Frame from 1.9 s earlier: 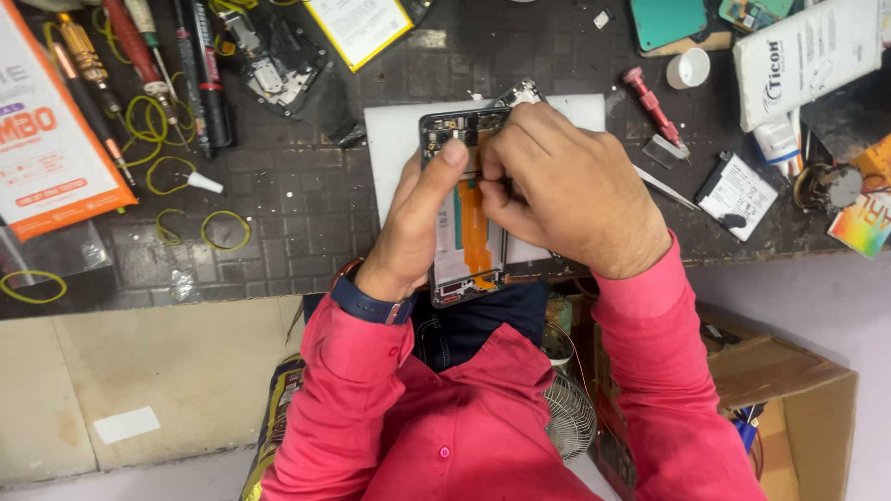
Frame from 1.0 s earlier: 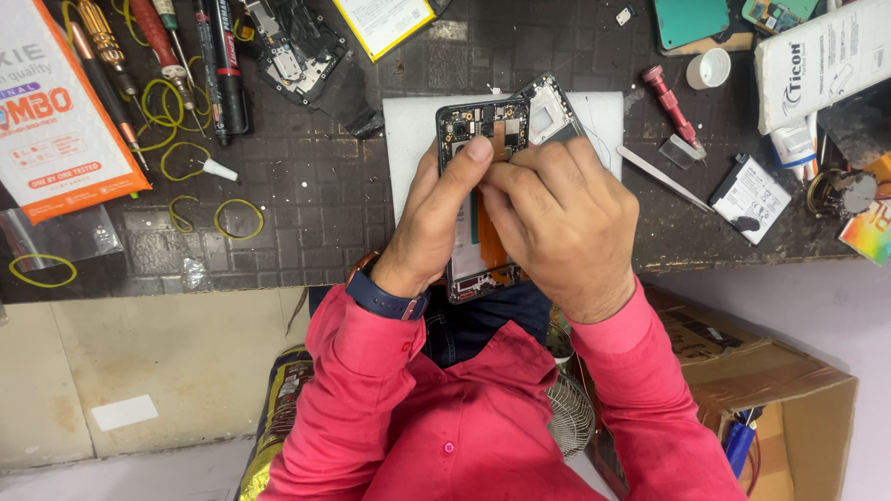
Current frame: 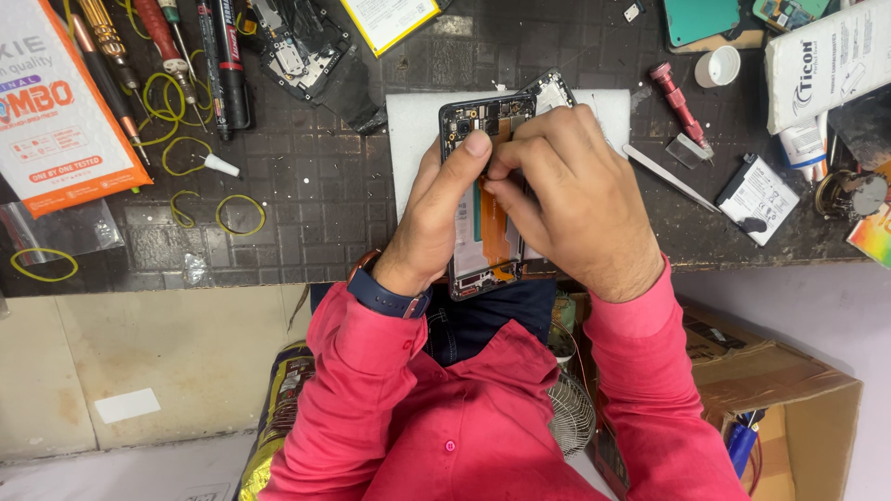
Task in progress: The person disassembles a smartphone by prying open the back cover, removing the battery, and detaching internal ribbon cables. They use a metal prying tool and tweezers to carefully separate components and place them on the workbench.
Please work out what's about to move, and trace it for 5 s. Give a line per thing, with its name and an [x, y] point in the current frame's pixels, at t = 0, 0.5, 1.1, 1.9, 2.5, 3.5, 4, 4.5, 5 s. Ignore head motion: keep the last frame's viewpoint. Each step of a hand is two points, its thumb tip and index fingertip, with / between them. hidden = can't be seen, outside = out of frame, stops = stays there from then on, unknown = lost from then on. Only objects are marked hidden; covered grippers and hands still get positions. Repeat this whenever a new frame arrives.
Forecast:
left hand: [472, 137]/[511, 138] [486, 140]/[514, 144] [486, 141]/[519, 138] [494, 144]/[513, 149] [493, 144]/[513, 144] [424, 118]/[488, 115] [460, 132]/[504, 158] [485, 142]/[507, 161] [479, 147]/[507, 149]
right hand: [495, 184]/[507, 162] [508, 192]/[509, 179] [504, 186]/[509, 166] [504, 186]/[511, 162] [497, 186]/[508, 172] stops

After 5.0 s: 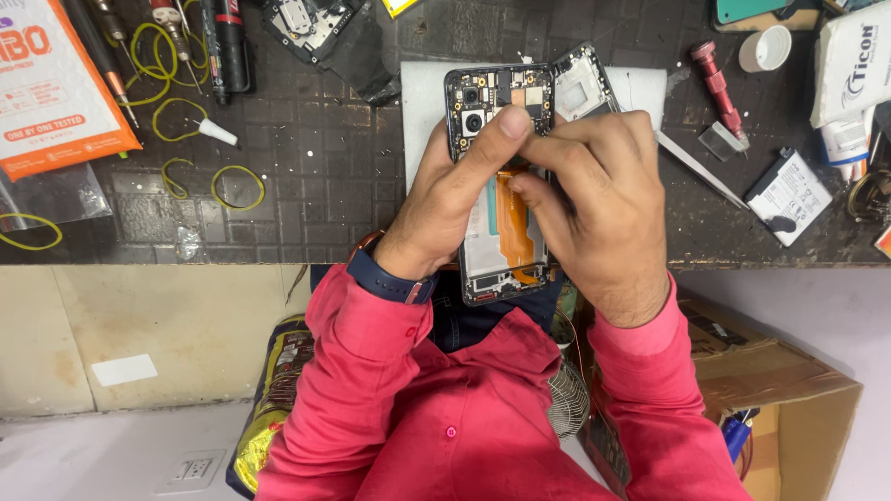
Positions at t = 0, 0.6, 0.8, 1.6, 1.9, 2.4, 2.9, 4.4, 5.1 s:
opened smartphone chassis: [501, 186] [503, 191] [504, 192] [496, 175] [495, 176] [497, 176] [499, 182] [503, 180] [482, 170]
orange ribbon cable: [514, 220] [513, 227] [514, 228] [516, 229] [511, 222] [517, 223] [523, 229] [529, 238] [507, 229]
left hand: [508, 123]/[536, 128] [525, 120]/[541, 145] [526, 125]/[547, 139] [521, 122]/[542, 111] [519, 118]/[538, 112] [527, 125]/[542, 125] [537, 133]/[556, 122] [546, 138]/[560, 120] [505, 108]/[526, 93]
right hand: [519, 179]/[531, 152] [525, 173]/[529, 161] [531, 175]/[535, 165] [524, 199]/[539, 186] [514, 209]/[529, 156] [541, 213]/[525, 189] [535, 214]/[528, 193] [544, 221]/[537, 202] [482, 349]/[499, 308]

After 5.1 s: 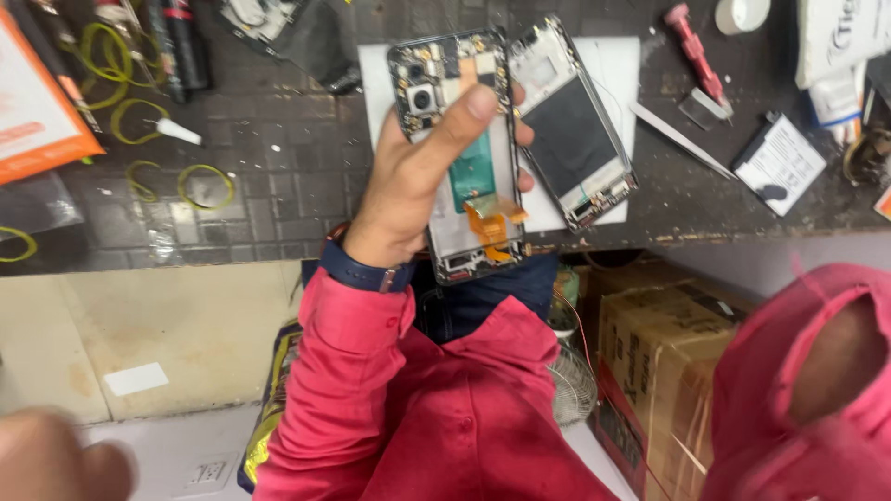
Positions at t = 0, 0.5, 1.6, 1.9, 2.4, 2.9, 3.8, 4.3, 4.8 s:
opened smartphone chassis: [465, 159] [474, 158] [484, 167] [487, 167] [482, 160] [483, 160] [485, 167] stops
orange ribbon cable: [493, 218] [502, 218] [504, 228] [507, 230] [528, 232] [525, 234] [544, 233] [551, 231] [555, 230]
left hand: [483, 93]/[507, 79] [461, 58]/[527, 95] [419, 71]/[528, 98] [445, 80]/[529, 98] [441, 73]/[529, 85] [459, 78]/[532, 92] [517, 116]/[533, 124] [521, 118]/[527, 142] [522, 122]/[530, 138]
right hand: [466, 340]/[479, 296] [386, 430]/[377, 395] [503, 213]/[499, 199] [506, 219]/[505, 207] [505, 225]/[507, 174] [505, 229]/[508, 206] [518, 234]/[513, 214] [529, 239]/[519, 219] [525, 241]/[521, 223]

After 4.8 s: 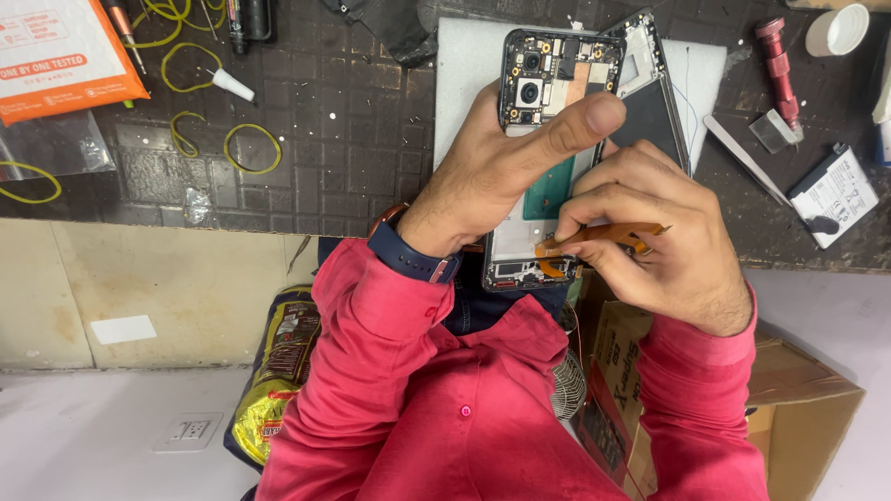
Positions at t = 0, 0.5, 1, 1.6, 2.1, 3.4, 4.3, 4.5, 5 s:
orange ribbon cable: [606, 235] [598, 247] [590, 263] [599, 263] [602, 262] [597, 261] [601, 261] [603, 261] [609, 258]
left hand: [599, 117]/[595, 135] [591, 114]/[606, 104] [580, 108]/[601, 89] [601, 123]/[607, 122] [601, 129]/[608, 123] [592, 112]/[607, 104] [596, 123]/[608, 108] [602, 122]/[608, 114] [598, 132]/[609, 109]
right hand: [570, 243]/[570, 224] [565, 243]/[564, 218] [549, 243]/[555, 214] [570, 251]/[560, 227] [571, 255]/[561, 226] [559, 255]/[562, 226] [572, 263]/[558, 233] [573, 269]/[557, 235] [569, 258]/[557, 233]

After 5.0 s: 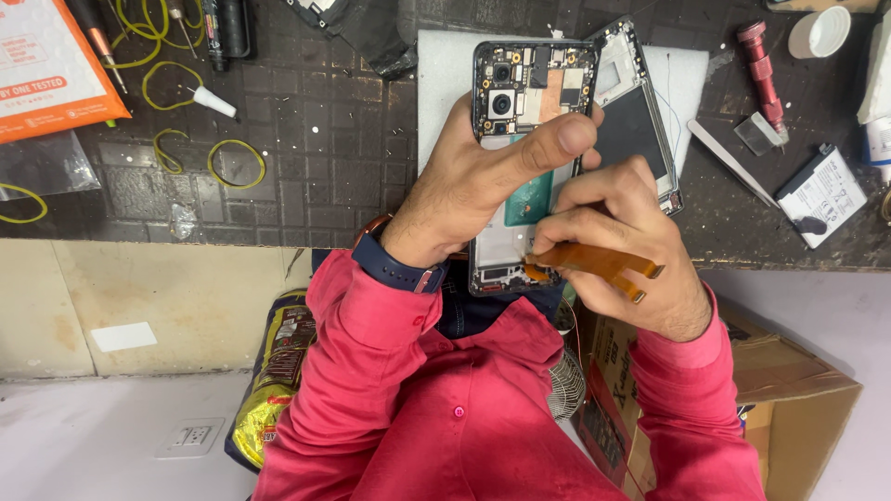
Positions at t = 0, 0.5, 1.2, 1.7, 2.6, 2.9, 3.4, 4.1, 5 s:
opened smartphone chassis: [526, 170] [529, 166] [531, 149] [532, 148] [523, 145] [519, 148] [517, 150] [518, 150] [524, 150]
orange ribbon cable: [596, 260] [588, 255] [603, 251] [602, 242] [589, 245] [587, 244] [582, 246] [585, 248] [589, 246]
metal tweezers: [732, 164] [732, 164] [732, 164] [732, 168] [679, 270] [676, 296] [677, 253] [669, 302] [682, 271]
left hand: [571, 139]/[587, 114] [565, 121]/[585, 104] [526, 87]/[574, 69] [519, 82]/[574, 67] [536, 118]/[562, 89] [541, 123]/[560, 92] [546, 126]/[565, 102] [557, 132]/[573, 112] [558, 123]/[577, 100]
right hand: [556, 261]/[543, 237] [563, 242]/[582, 205] [749, 184]/[760, 179] [745, 202]/[761, 193] [586, 239]/[649, 240] [579, 242]/[637, 245] [582, 237]/[615, 228] [568, 251]/[619, 240] [593, 239]/[626, 241]

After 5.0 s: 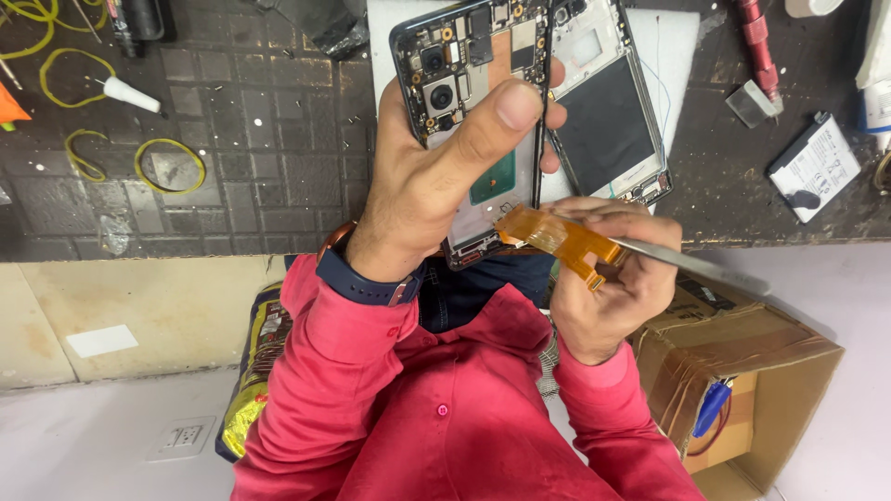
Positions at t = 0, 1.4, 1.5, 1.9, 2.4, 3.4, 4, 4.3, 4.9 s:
opened smartphone chassis: [482, 136] [499, 144] [503, 144] [474, 145] [471, 146] [492, 157] [512, 169] [503, 183] [457, 177]
orange ribbon cable: [557, 238] [574, 237] [581, 233] [568, 230] [544, 232] [561, 235] [587, 236] [579, 247] [567, 227]
metal tweezers: [661, 255] [747, 200] [761, 225] [764, 222] [746, 248] [721, 255] outside [637, 276] hidden
left hand: [512, 104]/[538, 77] [502, 78]/[570, 23] [490, 73]/[565, 28] [447, 59]/[533, 19] [433, 51]/[535, 16] [440, 62]/[549, 39] [455, 73]/[565, 44] [423, 72]/[561, 49] [266, 93]/[479, 38]
right hand: [569, 226]/[602, 227] [725, 201]/[703, 186] [728, 221]/[709, 204] [743, 232]/[733, 185] [740, 249]/[722, 228] [768, 266]/[733, 222] outside [632, 282]/[630, 263] [499, 215]/[504, 205]

